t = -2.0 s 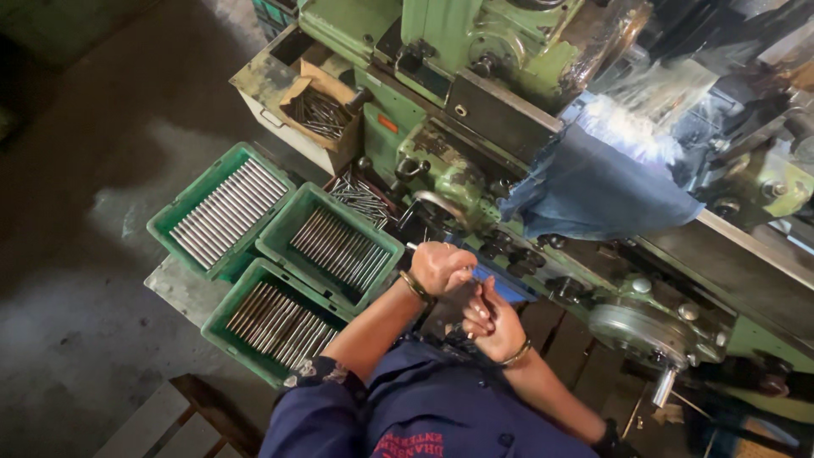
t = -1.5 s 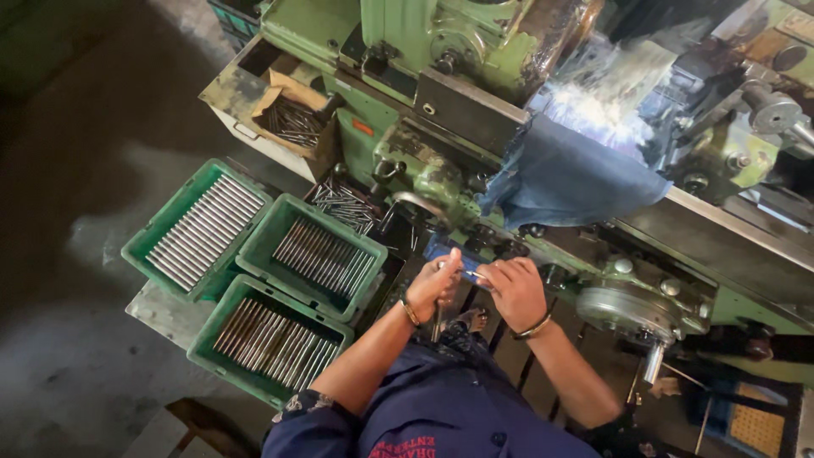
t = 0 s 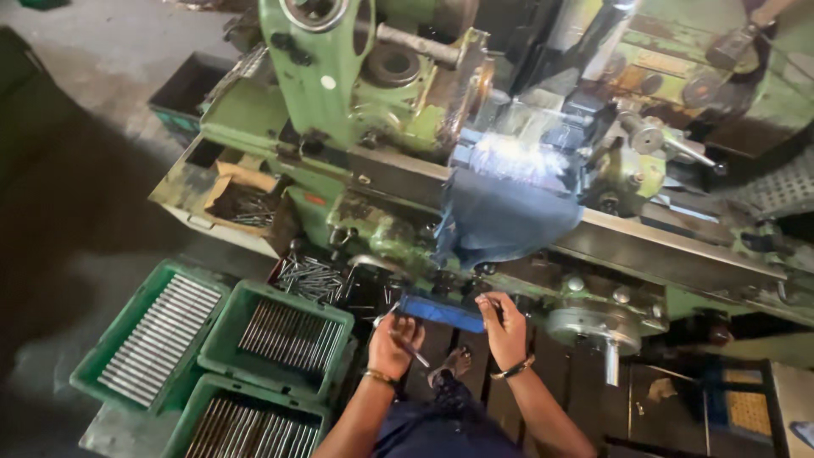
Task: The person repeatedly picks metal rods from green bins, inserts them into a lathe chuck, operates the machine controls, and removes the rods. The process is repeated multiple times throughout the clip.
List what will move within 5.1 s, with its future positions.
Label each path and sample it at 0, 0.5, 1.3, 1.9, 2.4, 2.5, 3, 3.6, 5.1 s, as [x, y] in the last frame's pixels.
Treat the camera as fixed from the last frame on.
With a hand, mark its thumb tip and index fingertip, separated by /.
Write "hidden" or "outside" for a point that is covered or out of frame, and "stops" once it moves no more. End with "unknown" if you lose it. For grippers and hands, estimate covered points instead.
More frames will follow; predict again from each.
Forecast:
steel rod: [410, 349] [463, 274] [560, 125] [554, 128] [555, 126] [552, 123] [537, 138] [531, 127] [543, 126]
steel rod: hidden [540, 108] hidden hidden hidden hidden [538, 142] [531, 136] [579, 141]
metal driving dog clamp: [387, 316] [441, 245] [531, 120] [528, 122] [527, 121] [523, 118] [515, 132] [509, 123] [507, 115]
metal driving dog clamp: hidden [515, 102] hidden hidden hidden hidden hidden hidden [577, 108]
tailstock lever with black knob: [691, 151] [691, 151] [677, 149] [685, 146] [686, 148] [685, 148] [674, 151] [671, 150] [702, 148]
left hand: [392, 316]/[395, 322] [461, 262]/[459, 251] [551, 112]/[552, 123] [547, 114]/[545, 122] [545, 113]/[544, 122] [541, 108]/[542, 117] [531, 120]/[529, 129] [525, 113]/[523, 121] [575, 112]/[569, 107]
right hand: [481, 304]/[479, 302] [618, 269]/[610, 271] [698, 166]/[705, 167] [705, 163]/[711, 165] [707, 162]/[712, 164] [706, 162]/[712, 166] [692, 172]/[696, 183] [693, 170]/[697, 181] [695, 313]/[701, 312]

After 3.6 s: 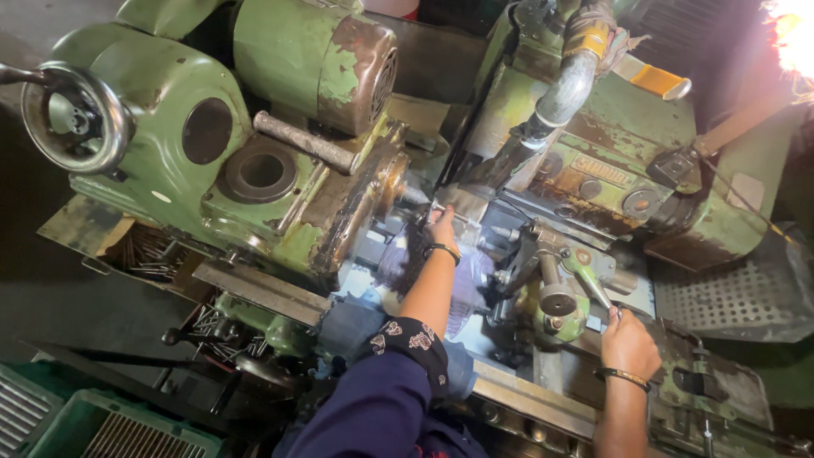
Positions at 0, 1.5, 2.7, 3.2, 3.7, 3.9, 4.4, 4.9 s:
steel rod: [458, 226] [493, 259] outside outside [241, 445] outside outside outside
metal driving dog clamp: hidden [482, 235] [179, 439] [170, 442] outside outside hidden hidden
metal snap gauge: hidden hidden hidden hidden [364, 434] outside outside outside
tailstock lever with black knob: [591, 282] [619, 292] stops
left hand: [451, 203]/[450, 209] [485, 232]/[482, 222] [181, 448]/[170, 426] [165, 441]/[170, 426] [184, 428]/[201, 413] [194, 442]/[220, 431] outside outside
right hand: [613, 310]/[618, 320] outside [459, 366]/[467, 358] [419, 403]/[436, 379] [366, 435]/[362, 428] outside/[314, 455] outside outside

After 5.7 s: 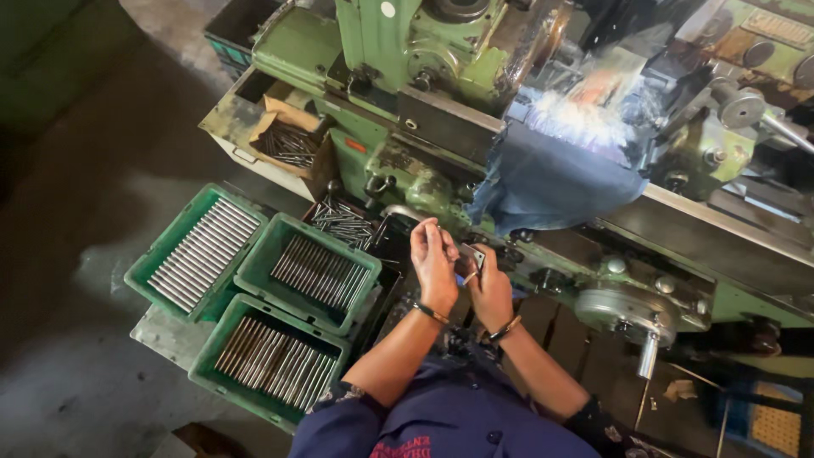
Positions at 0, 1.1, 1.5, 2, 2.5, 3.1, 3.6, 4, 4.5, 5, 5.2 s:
steel rod: [460, 256] [443, 252] [450, 256] [423, 252] [403, 249] [447, 260] [411, 238] [387, 250] [416, 288] [333, 258] [340, 262]
metal driving dog clamp: hidden [418, 241] [430, 243] [407, 234] [389, 228] [439, 221] [412, 236] [388, 248] [421, 243] [476, 247] [485, 254]
metal snap gauge: [473, 262] [469, 259] [464, 262] [484, 275] hidden hidden hidden hidden hidden hidden hidden
left hand: [432, 225]/[434, 221] [399, 212]/[413, 220] [434, 220]/[430, 229] [424, 197]/[421, 203] [384, 211]/[375, 216] [453, 208]/[448, 215] [430, 228]/[412, 235] [404, 227]/[399, 242] [425, 253]/[423, 254] [340, 249]/[341, 246] [345, 245]/[346, 248]
right hand: [469, 263]/[476, 245] [468, 263]/[475, 246] [465, 263]/[471, 249] [488, 278]/[493, 269] [579, 243]/[578, 252] [482, 221]/[471, 232] [440, 219]/[437, 239] [417, 233]/[416, 240] [442, 232]/[442, 232] [493, 244]/[492, 245] [502, 249]/[501, 250]

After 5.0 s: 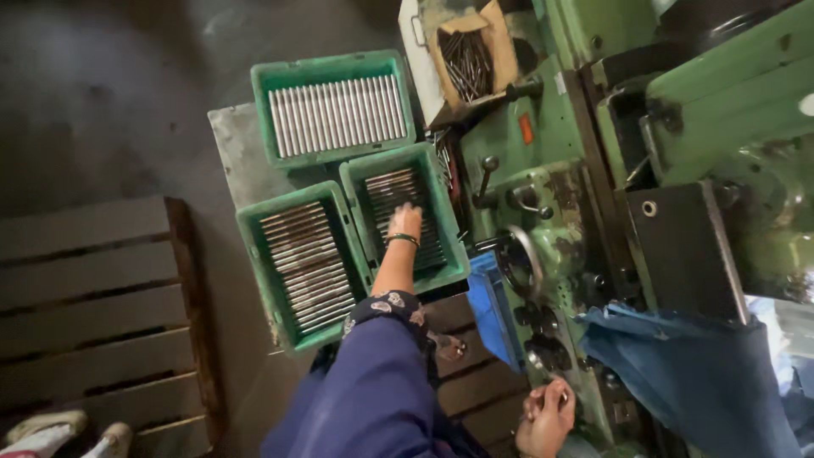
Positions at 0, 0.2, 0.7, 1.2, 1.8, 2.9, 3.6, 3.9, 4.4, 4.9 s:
steel rod: [402, 216] [402, 223] [406, 234] [406, 234] hidden hidden hidden hidden hidden hidden
steel rod: hidden hidden hidden [324, 272] [435, 313] [537, 389] [488, 425] [495, 441] [549, 413] [513, 379]
metal driving dog clamp: [539, 365] [537, 371] [488, 331] [455, 338] [503, 354] [548, 431] [539, 404] [539, 411] [562, 424] [511, 346]
left hand: [416, 217]/[418, 213] [422, 216]/[418, 217] [381, 261]/[381, 244] [319, 263]/[317, 261] [440, 264]/[457, 272] [547, 417]/[542, 394] [540, 383]/[521, 384] [543, 401]/[526, 398] [565, 419]/[555, 399] [514, 338]/[514, 341]
right hand: [559, 384]/[554, 379] [558, 390]/[554, 385] [519, 338]/[513, 335] [488, 337]/[481, 335] [529, 358]/[521, 349] [548, 419]/[527, 421] [543, 426]/[553, 424] [548, 422]/[558, 420] [580, 442]/[584, 442] outside

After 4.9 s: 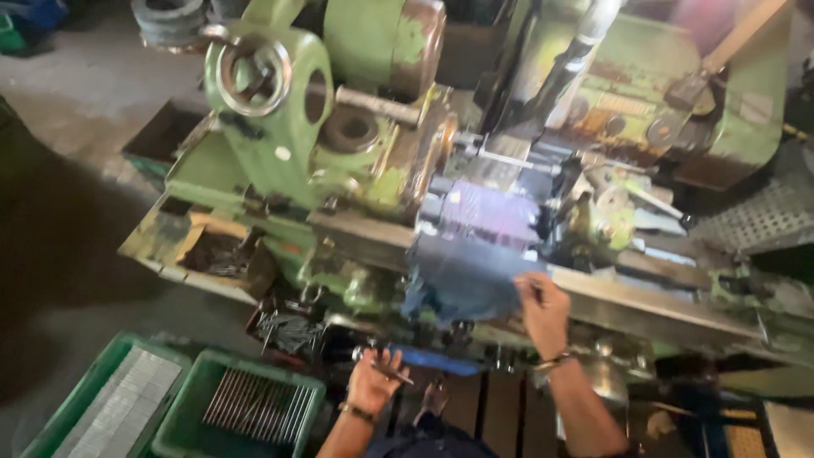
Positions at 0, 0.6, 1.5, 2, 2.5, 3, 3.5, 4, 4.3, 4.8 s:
steel rod: [505, 159] [505, 159] [503, 169] [501, 184] [502, 186] [513, 197] [524, 238] [439, 291] [393, 335] [357, 363]
steel rod: [390, 371] [518, 150] [501, 160] [507, 158] [512, 157] [513, 158] [513, 158] [513, 158] hidden hidden
metal driving dog clamp: [481, 151] [478, 158] [475, 165] [475, 174] [475, 171] [491, 180] [518, 196] [444, 288] [396, 331] [361, 358]
metal driving dog clamp: [366, 356] [488, 137] [479, 152] [483, 148] [484, 149] [486, 152] [486, 152] [486, 152] hidden hidden
tailstock lever with black knob: [654, 201] [638, 189] [633, 195] [631, 193] [645, 185] [652, 192] [652, 192] [652, 192] [652, 192] hidden
left hand: [374, 346]/[379, 347] [497, 140]/[502, 146] [490, 153]/[489, 159] [491, 150]/[491, 153] [491, 150]/[489, 156] [491, 164]/[489, 167] [528, 201]/[529, 199] [460, 291]/[448, 276] [410, 328]/[399, 326] [376, 350]/[357, 360]
right hand: [521, 280]/[522, 277] [660, 199]/[666, 205] [653, 214]/[659, 222] [652, 210]/[660, 217] [667, 198]/[670, 191] [747, 351]/[735, 345] [655, 349]/[660, 351] [493, 321]/[484, 323] [429, 317]/[413, 328] [389, 345]/[385, 365]

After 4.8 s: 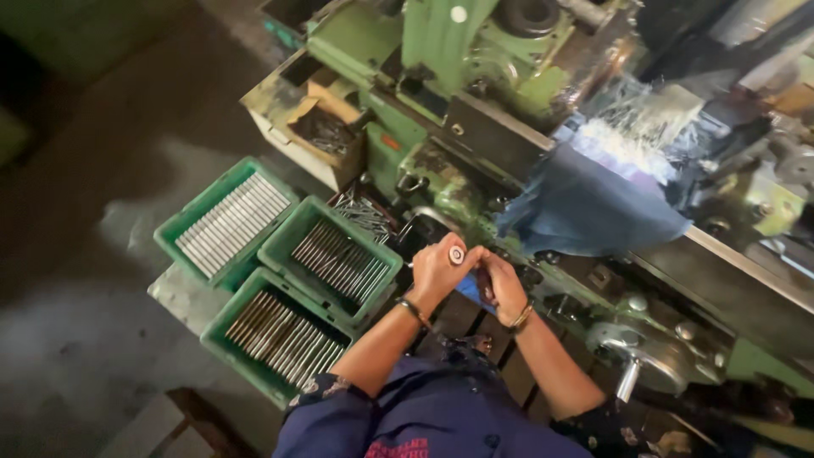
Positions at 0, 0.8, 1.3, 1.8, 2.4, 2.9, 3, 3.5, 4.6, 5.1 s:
steel rod: [455, 257] [444, 265] [332, 243] [340, 255] hidden hidden hidden hidden hidden hidden
steel rod: hidden hidden hidden hidden [283, 320] [251, 295] [252, 270] [432, 287] [442, 272] [437, 320]
metal driving dog clamp: [458, 256] [475, 237] [518, 272] [493, 269] [424, 246] [424, 246] [426, 246] [448, 248] [451, 265] [457, 280]
left hand: [480, 250]/[458, 254] [451, 265]/[449, 253] [337, 239]/[339, 239] [353, 255]/[350, 239] [282, 321]/[283, 320] [272, 286]/[261, 295] [261, 260]/[265, 271] [424, 233]/[456, 243] [440, 242]/[460, 267] [447, 251]/[465, 281]
right hand: [487, 254]/[477, 270] [492, 244]/[490, 244] [536, 279]/[533, 277] [513, 273]/[510, 272] [446, 247]/[444, 246] [448, 250]/[443, 249] [449, 251]/[444, 250] [468, 258]/[465, 255] [492, 289]/[485, 288] [481, 294]/[483, 284]

